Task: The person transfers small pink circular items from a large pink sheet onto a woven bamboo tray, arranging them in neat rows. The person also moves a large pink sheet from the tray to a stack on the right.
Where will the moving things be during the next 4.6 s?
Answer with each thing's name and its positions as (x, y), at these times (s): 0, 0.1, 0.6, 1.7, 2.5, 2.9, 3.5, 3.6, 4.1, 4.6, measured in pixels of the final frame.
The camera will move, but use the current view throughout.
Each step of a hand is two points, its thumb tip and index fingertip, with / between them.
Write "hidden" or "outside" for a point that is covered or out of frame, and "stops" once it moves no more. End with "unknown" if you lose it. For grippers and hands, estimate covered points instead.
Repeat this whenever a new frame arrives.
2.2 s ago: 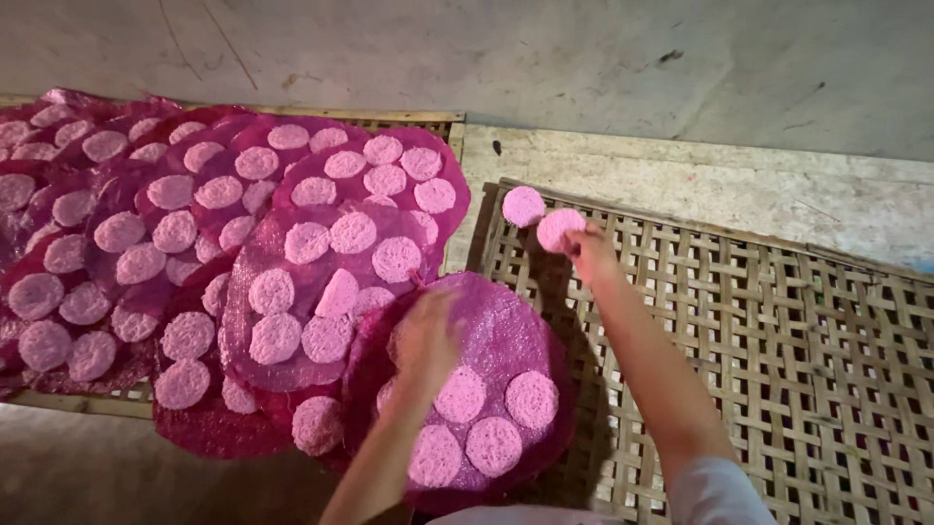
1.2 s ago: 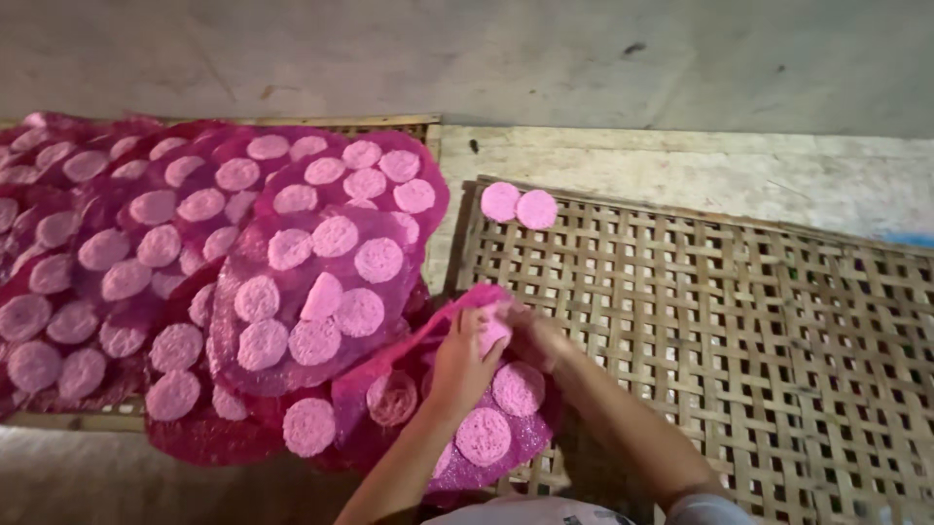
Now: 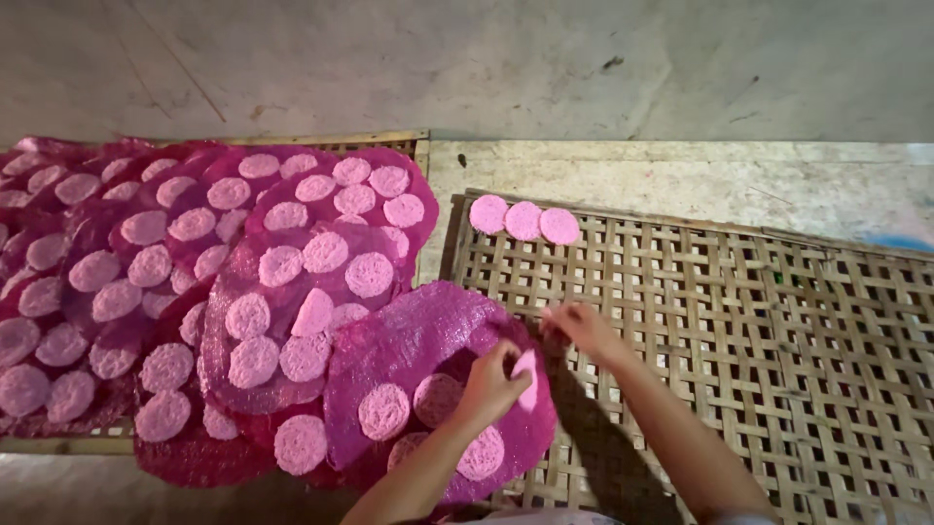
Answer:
round magenta mesh sheet: (438, 391) (438, 391) (438, 391) (438, 391) (447, 384) (456, 374) (410, 369) stops
small pink disc: (525, 379) (542, 349) (596, 233) (583, 231) stops
small pink disc: (439, 398) (439, 398) (445, 398) (493, 257) (471, 246) stops
small pink disc: (384, 411) (384, 411) (384, 411) (388, 404) (403, 404) (444, 388) (506, 248) (505, 247) (505, 253) (506, 255)
small pink disc: (480, 452) (480, 452) (480, 452) (480, 452) (480, 452) (480, 452) (480, 452) (445, 416) (451, 423) (534, 336)
left hand: (532, 372)/(523, 359) (552, 360)/(542, 344) (449, 397)/(437, 362) (395, 388)/(382, 370) (408, 398)/(391, 381) (421, 408)/(373, 369) (398, 404)/(385, 372) (429, 422)/(423, 388) (439, 431)/(433, 416) (429, 417)/(425, 387)
right hand: (549, 312)/(548, 330) (563, 337)/(552, 344) (605, 227)/(605, 216) (500, 260)/(494, 244) (427, 373)/(424, 374) (446, 383)/(440, 379) (509, 248)/(510, 236) (512, 248)/(514, 234) (506, 267)/(520, 249) (541, 343)/(537, 334)

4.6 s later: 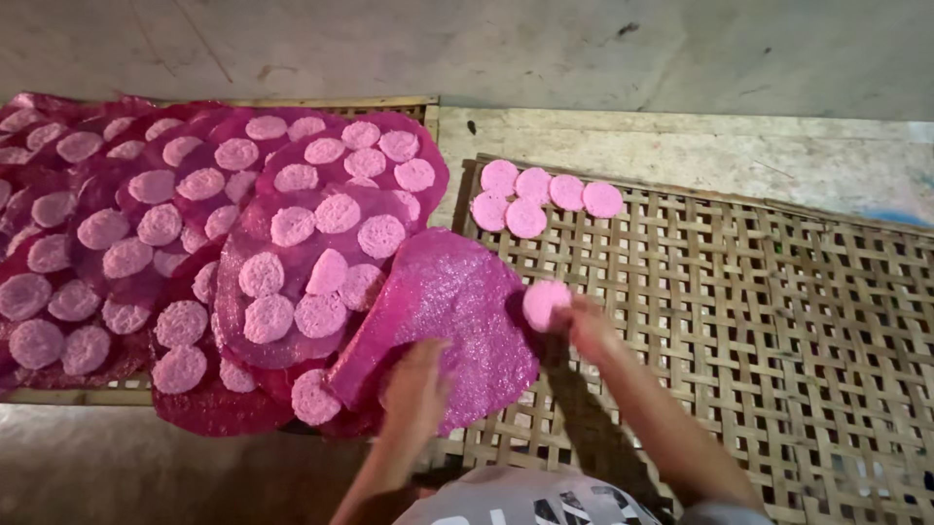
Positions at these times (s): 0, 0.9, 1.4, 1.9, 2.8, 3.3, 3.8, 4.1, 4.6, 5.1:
round magenta mesh sheet: (445, 328) (464, 325) (478, 329) (738, 381) stops
round magenta mesh sheet: (314, 274) (314, 274) (314, 274) (314, 274) (314, 274) (320, 280) (363, 319) stops
small pink disc: (547, 305) (558, 228) stops
small pink disc: (448, 400) (464, 372) (607, 248) (594, 233) stops
small pink disc: (327, 273) (327, 273) (327, 273) (327, 273) (327, 273) (327, 273) (378, 328) (395, 327) (511, 290) (473, 243)
small pink disc: (292, 226) (292, 226) (292, 226) (292, 226) (292, 226) (292, 226) (370, 268) stops
small pink disc: (337, 213) (337, 213) (337, 213) (337, 213) (337, 213) (337, 213) (415, 285) (404, 287) stops
small pink disc: (381, 236) (381, 236) (381, 236) (381, 236) (381, 236) (381, 236) (437, 328) stops
small pink disc: (261, 274) (261, 274) (261, 274) (261, 274) (261, 274) (261, 274) (315, 293) (306, 299) stops
small pink disc: (362, 286) (362, 286) (362, 286) (362, 286) (362, 286) (379, 329) (400, 381) stops
small pink disc: (269, 318) (269, 318) (269, 318) (269, 318) (269, 318) (269, 318) (291, 338) (285, 344) stops
left hand: (450, 376)/(446, 347) (471, 377)/(455, 373) (460, 386)/(453, 371) (411, 368)/(386, 348) (384, 308)/(377, 283) (385, 278)/(391, 272) (380, 339)/(365, 318) (399, 338)/(386, 320) (420, 319)/(417, 301) (361, 282)/(340, 258)
right hand: (556, 310)/(552, 301) (487, 352)/(477, 364) (616, 247)/(614, 236) (595, 247)/(617, 226) unknown

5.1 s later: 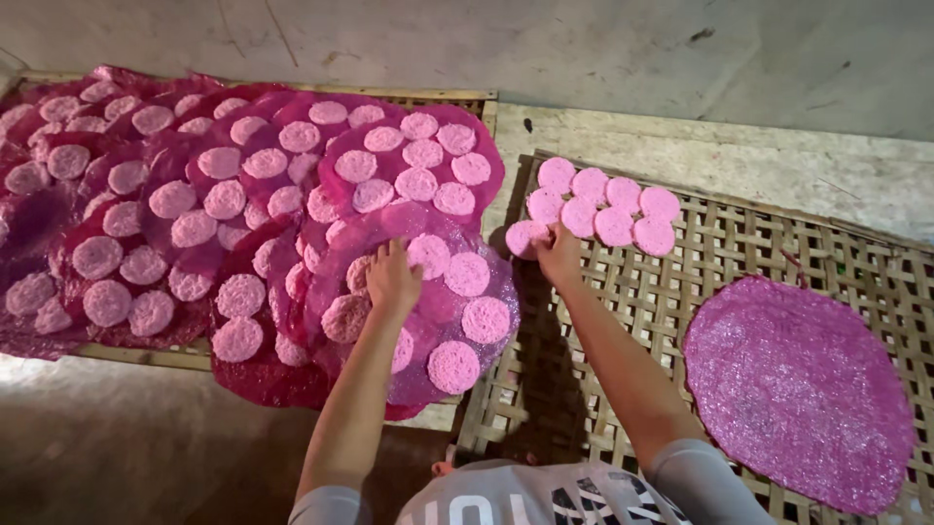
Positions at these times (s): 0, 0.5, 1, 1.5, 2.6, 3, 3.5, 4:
small pink disc: (428, 255) (437, 257) (574, 257) stops
small pink disc: (467, 273) (467, 273) (478, 277) (477, 276) (621, 273) (615, 267) stops
small pink disc: (486, 319) (486, 319) (486, 319) (486, 319) (508, 334) (632, 294) (658, 276) (650, 281)
small pink disc: (365, 274) (365, 274) (365, 274) (365, 274) (365, 274) (365, 274) (378, 278) (511, 321)
left hand: (420, 267)/(402, 242) (439, 261)/(432, 250) (477, 291)/(464, 258) (474, 280)/(463, 271) (504, 325)/(493, 315) (473, 292)/(455, 272) (375, 276)/(353, 264) (451, 311)/(436, 290)
right hand: (538, 239)/(548, 232) (540, 244)/(546, 237) (580, 255)/(583, 239) (570, 260)/(585, 240) (596, 284)/(614, 273) (628, 293)/(626, 282) (655, 272)/(673, 257) (526, 319)/(519, 311)

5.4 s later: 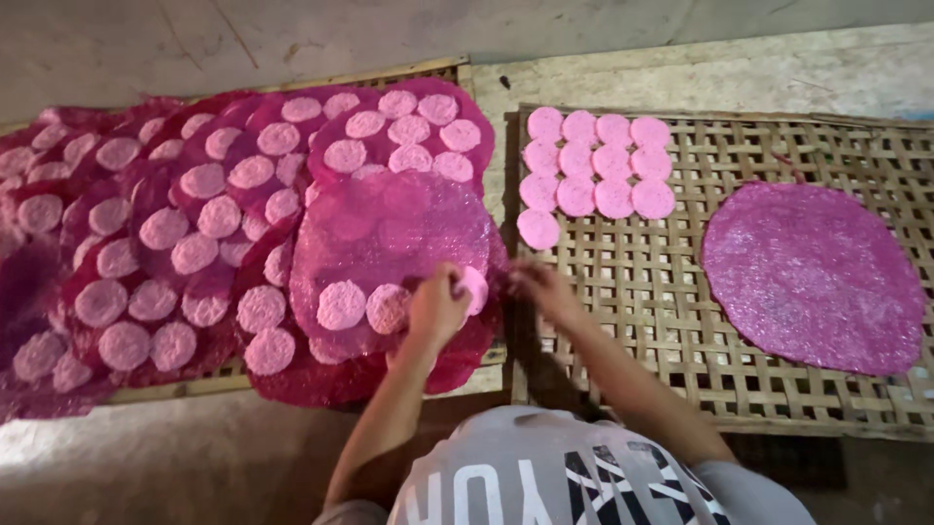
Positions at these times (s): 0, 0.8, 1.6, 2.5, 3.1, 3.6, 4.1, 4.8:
round magenta mesh sheet: (394, 262) (394, 262) (394, 262) (394, 262) (394, 262) (394, 262) (394, 262) (433, 272)
small pink disc: (470, 289) (565, 232) (558, 243) stops
small pink disc: (388, 309) (385, 308) (494, 304) (605, 240) (595, 247) stops
small pink disc: (340, 305) (340, 305) (340, 305) (378, 301) (614, 283) (648, 254) (638, 247) (635, 249)
left hand: (471, 296)/(464, 283) (386, 314)/(364, 289) (486, 314)/(472, 296) (391, 320)/(381, 305) (518, 351)/(509, 332) (525, 352)/(515, 335) (518, 339)/(510, 325) (484, 290)/(486, 282)
right hand: (522, 266)/(521, 260) (573, 236)/(573, 221) (521, 290)/(505, 295) (579, 244)/(594, 230) (632, 272)/(630, 269) (654, 248)/(662, 229) (654, 243)/(669, 222) (585, 293)/(581, 277)

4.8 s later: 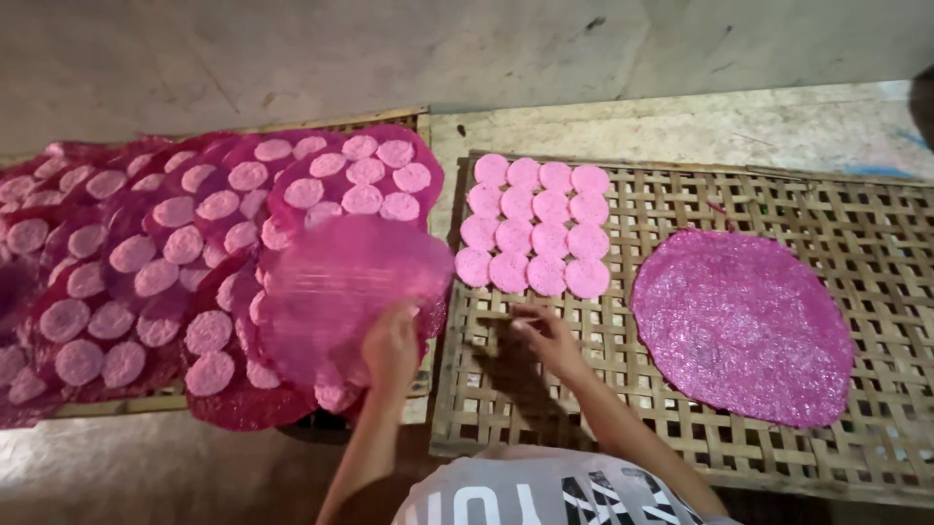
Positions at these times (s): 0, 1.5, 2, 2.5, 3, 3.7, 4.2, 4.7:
round magenta mesh sheet: (355, 296) (734, 320) stops
round magenta mesh sheet: (356, 181) (356, 181) (356, 181) (356, 181) (356, 181) (353, 188) (320, 295) (327, 294)
small pink disc: hidden (351, 232) (479, 287) (474, 305) (472, 305) (476, 298) stops
small pink disc: (412, 178) (412, 178) (412, 178) (412, 178) (412, 178) (406, 182) (377, 296) (381, 296)
small pink disc: (400, 207) (400, 207) (400, 207) (400, 207) (400, 207) (391, 210) (351, 342) (352, 345)
small pink disc: (362, 200) (362, 200) (362, 200) (362, 200) (362, 200) (357, 204) (315, 327) (314, 322)
small pink disc: (323, 216) (323, 216) (323, 216) (323, 216) (323, 216) (322, 221) (269, 346) (269, 342)
left hand: (419, 314)/(423, 307) (341, 242)/(317, 230) (447, 293)/(439, 272) (361, 257)/(353, 233) (354, 252)/(348, 233) (339, 233)/(347, 233) (298, 383)/(303, 368) (371, 304)/(355, 292)
right hand: (522, 319)/(519, 303) (726, 372)/(751, 360) (491, 294)/(479, 293) (474, 312)/(476, 286) (470, 313)/(472, 282) (514, 347)/(517, 326) (512, 364)/(514, 345) (439, 365)/(432, 348)

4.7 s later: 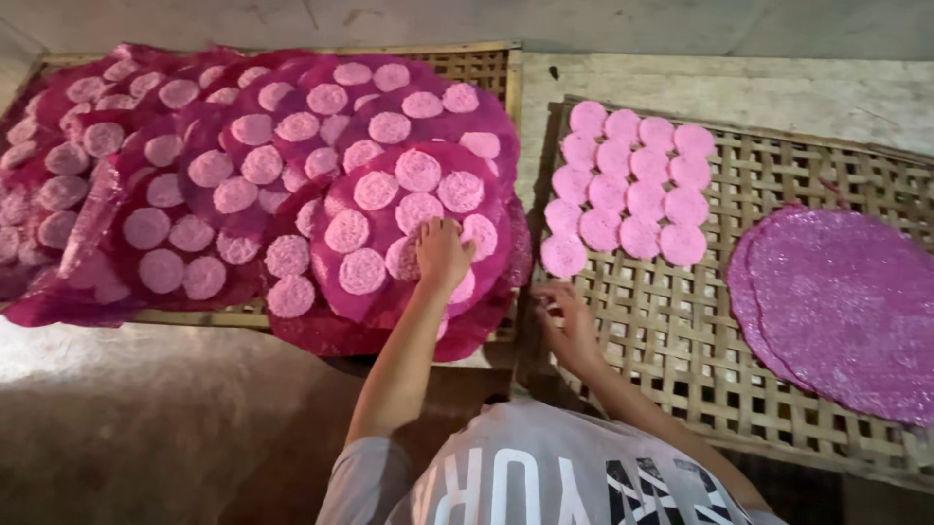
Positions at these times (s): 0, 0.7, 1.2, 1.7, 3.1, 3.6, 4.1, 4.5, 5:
small pink disc: (477, 236) (552, 294) (565, 292) (569, 281) stops
small pink disc: (458, 284) (458, 284) (471, 280) (568, 318) hidden (566, 320) stops
small pink disc: (404, 258) (404, 258) (404, 258) (424, 251) (568, 333) (557, 367) stops
small pink disc: (362, 271) (362, 271) (362, 271) (362, 271) (362, 271) (376, 268) (556, 313) (604, 256) (612, 252)
left hand: (473, 242)/(459, 228) (449, 281)/(434, 255) (467, 284)/(452, 263) (461, 266)/(444, 239) (459, 279)/(440, 256) (370, 279)/(350, 264) (555, 314)/(545, 290) (478, 191)/(475, 166) (477, 191)/(472, 185)
right hand: (541, 309)/(536, 293) (566, 295)/(564, 277) (565, 291)/(567, 273) (578, 315)/(573, 301) (578, 333)/(573, 316) (561, 374)/(564, 338) (575, 307)/(561, 297) (610, 262)/(617, 240) (605, 251)/(627, 222)

